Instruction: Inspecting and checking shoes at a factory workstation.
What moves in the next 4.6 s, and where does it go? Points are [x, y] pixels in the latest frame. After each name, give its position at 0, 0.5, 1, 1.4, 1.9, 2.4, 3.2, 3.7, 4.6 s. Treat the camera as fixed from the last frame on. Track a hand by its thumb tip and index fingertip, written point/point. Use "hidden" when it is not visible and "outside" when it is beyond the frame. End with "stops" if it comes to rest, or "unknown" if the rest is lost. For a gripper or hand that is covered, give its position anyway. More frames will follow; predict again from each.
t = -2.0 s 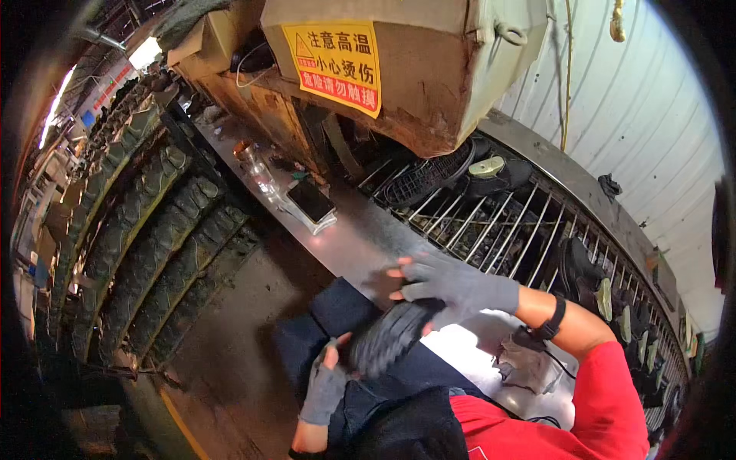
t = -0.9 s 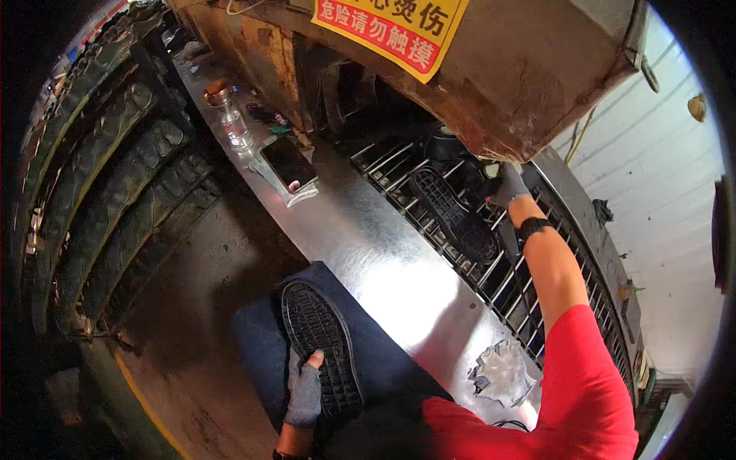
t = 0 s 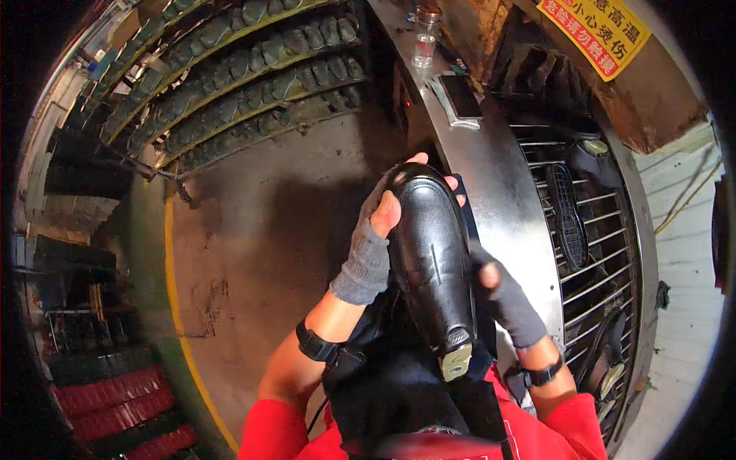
black rubber shoe sole: [418, 255] [412, 262] [389, 204] [398, 199] [391, 193] [377, 228] [492, 220] [448, 229] [419, 252]
black leather boot upper on last: [434, 264] [490, 239] [434, 263] [430, 254] [433, 255] [394, 280] [497, 285] [499, 267] hidden
left hand: [389, 194]/[425, 162] [411, 187]/[409, 168] [348, 154]/[396, 139] [370, 150]/[422, 143] [415, 262]/[407, 159] [310, 283]/[329, 186] [496, 294]/[482, 191] [480, 278]/[431, 195] [390, 255]/[398, 227]
right hand: [488, 262]/[456, 244] [516, 237]/[483, 248] [468, 246]/[432, 254] [474, 243]/[431, 253] [465, 248]/[430, 270] [429, 277]/[443, 264] [488, 270]/[477, 206] [537, 286]/[509, 266] [444, 211]/[442, 190]

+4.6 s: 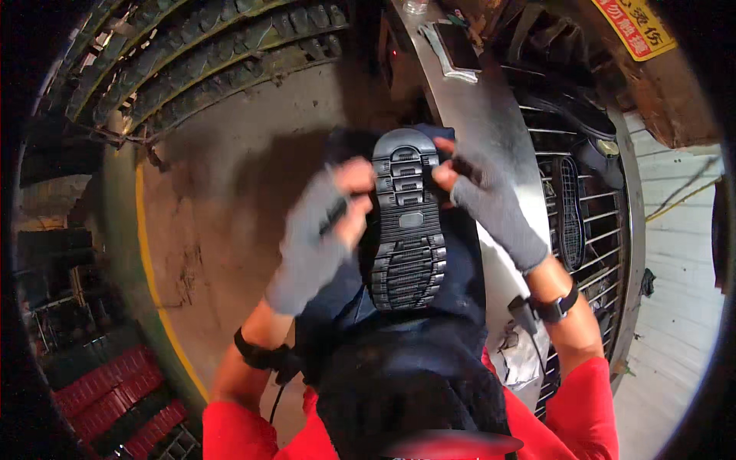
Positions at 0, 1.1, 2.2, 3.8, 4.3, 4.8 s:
black rubber shoe sole: [407, 221] [409, 182] [409, 235] hidden hidden hidden
black leather boot upper on last: hidden [405, 162] [447, 248] hidden hidden hidden
black rubber shoe sole: [569, 213] [569, 213] [569, 213] [520, 192] [415, 221] [415, 219]
black leather boot upper on last: [601, 161] [601, 161] [601, 161] [601, 161] [601, 161] [587, 183]
left hand: [373, 224]/[384, 191] [407, 191]/[388, 155] [411, 147]/[414, 121] [399, 188]/[412, 191] [410, 228]/[412, 218] [403, 227]/[404, 210]
right hand: [438, 175]/[437, 149] [427, 193]/[430, 164] [498, 250]/[462, 240] [522, 235]/[541, 179] [557, 199]/[572, 192] [612, 165]/[595, 172]

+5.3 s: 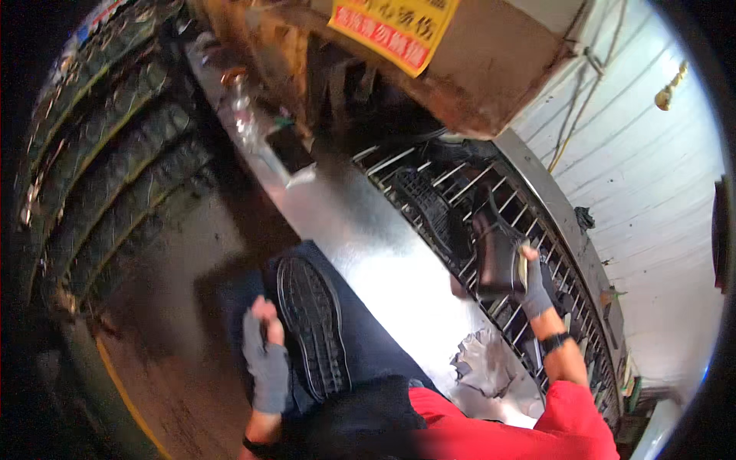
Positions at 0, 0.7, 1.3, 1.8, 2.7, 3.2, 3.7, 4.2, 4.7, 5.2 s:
black rubber shoe sole: [313, 328] [288, 299] [254, 299] [257, 298] [254, 338] [306, 304] [261, 305] [322, 309] [341, 358] [309, 330]
black leather boot upper on last: [499, 247] [322, 350] [311, 335] [296, 366] [263, 417] [299, 393] [276, 405] [370, 346] hidden hidden
left hand: [278, 320]/[261, 299] [251, 267]/[283, 238] [211, 267]/[251, 229] [216, 281]/[270, 241] [218, 406]/[212, 307] [267, 368]/[271, 298] [320, 344]/[247, 273] [362, 361]/[298, 315] [322, 393]/[328, 359] [287, 305]/[259, 272]
right hand: [526, 245]/[498, 242] [365, 328]/[340, 334] [355, 295]/[325, 310] [355, 311]/[326, 326] [316, 366]/[314, 335] [351, 298]/[346, 223] [401, 398]/[333, 253] [436, 303]/[400, 305] [355, 290]/[325, 266] [296, 282]/[292, 268]

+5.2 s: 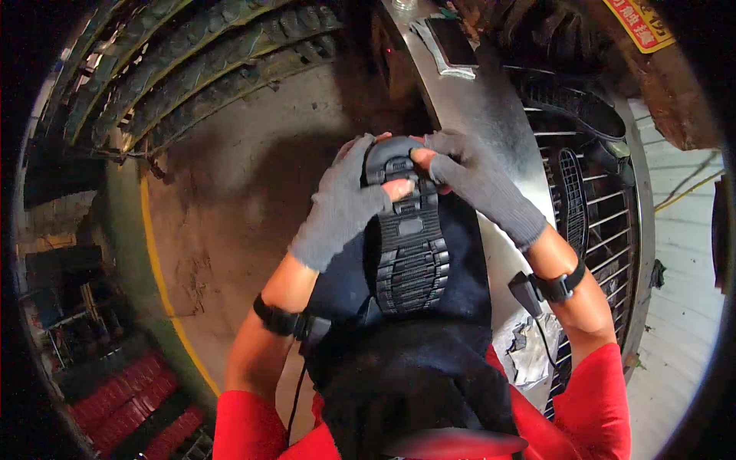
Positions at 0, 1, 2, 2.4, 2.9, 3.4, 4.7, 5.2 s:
black rubber shoe sole: [407, 227] [405, 183] [435, 206] [407, 191] [424, 236] [351, 172] hidden hidden
black leather boot upper on last: hidden [400, 142] [484, 334] [391, 291] [399, 325] [411, 286] [608, 315] [613, 319]
black rubber shoe sole: [570, 207] [570, 207] [570, 207] [570, 207] [570, 207] [570, 207] [570, 207] [502, 233]
left hand: [399, 188]/[376, 139] [402, 193]/[384, 151] [395, 336]/[430, 340] [283, 189]/[335, 173] [313, 260]/[395, 216] [316, 269]/[308, 176] [404, 207]/[409, 203] [385, 200]/[400, 202]
right hand: [423, 167]/[417, 151] [425, 188]/[420, 155] [556, 274]/[482, 233] [477, 312]/[445, 257] [448, 321]/[443, 249] [442, 234]/[418, 201] [599, 294]/[616, 284] [521, 242]/[535, 182]

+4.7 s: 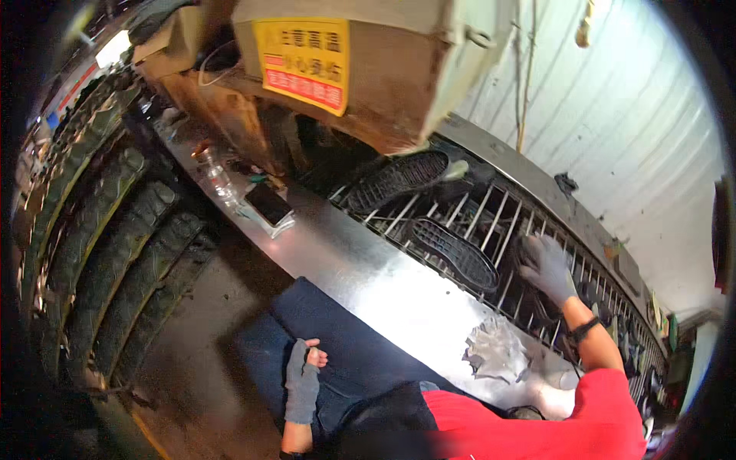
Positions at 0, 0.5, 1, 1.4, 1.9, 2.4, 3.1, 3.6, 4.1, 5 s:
black rubber shoe sole: [454, 253] [369, 323] [325, 357] [326, 355] [323, 356] [286, 341] [256, 352] [256, 348] [243, 361] [302, 323]
black leather boot upper on last: [462, 181] [462, 181] [462, 181] [456, 193] [465, 276] [339, 361] [326, 362] [312, 379] [273, 418] [333, 381]
black rubber shoe sole: [397, 182] [397, 182] [424, 235] [431, 251] stops
left hand: [315, 347]/[319, 340] [294, 352]/[310, 345] [323, 369]/[315, 353] [327, 364]/[318, 349] [297, 335]/[299, 309] [244, 332]/[280, 290] [202, 328]/[235, 292] [217, 337]/[258, 296] [250, 429]/[202, 354] [330, 377]/[301, 308]
right hand: [522, 267]/[530, 244] [396, 313]/[369, 271] [440, 222]/[449, 211] [465, 163]/[458, 176] [499, 274]/[469, 271] [355, 341]/[342, 355] [344, 324]/[324, 352] [342, 337]/[327, 365] [300, 384]/[322, 392] [317, 341]/[282, 283]

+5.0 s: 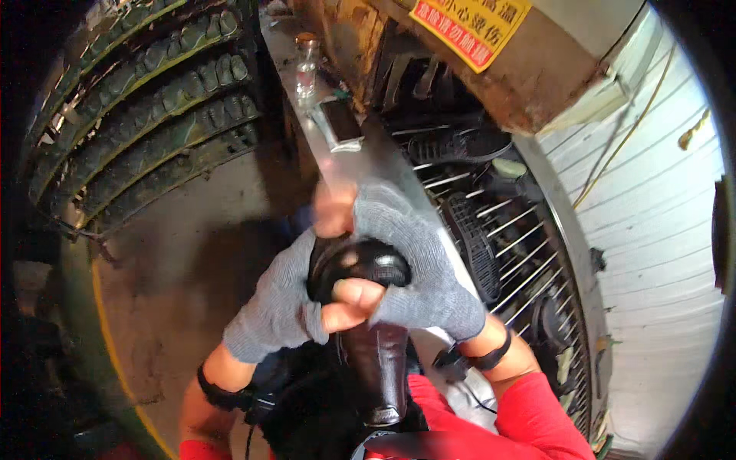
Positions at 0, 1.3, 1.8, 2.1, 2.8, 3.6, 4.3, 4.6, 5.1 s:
black rubber shoe sole: [351, 242] [327, 319] [309, 293] [329, 348] [301, 255] [359, 239] hidden hidden hidden
black leather boot upper on last: [370, 322] hidden hidden [306, 278] [314, 266] [407, 256] [554, 312] stops
black rubber shoe sole: [471, 245] [471, 245] [471, 245] [471, 245] [471, 245] [471, 245] [486, 248] [424, 266] [330, 293]
black rubber shoe sole: [460, 145] [460, 145] [460, 145] [460, 145] [460, 145] [460, 145] [460, 145] [460, 145] [464, 224]
left hand: [357, 316]/[351, 227] [312, 349]/[317, 308] [296, 256]/[286, 221] [309, 368]/[306, 320] [299, 261]/[288, 237] [443, 353]/[463, 330] [311, 283]/[320, 276] [301, 280]/[319, 276] [317, 300]/[320, 287]
right hand: [364, 269]/[370, 182] [338, 275]/[333, 238] [315, 235]/[320, 225] [347, 340]/[331, 302] [317, 267]/[318, 234] [484, 268]/[456, 271] [477, 270]/[505, 247] [423, 290]/[426, 236] [472, 242]/[478, 237]

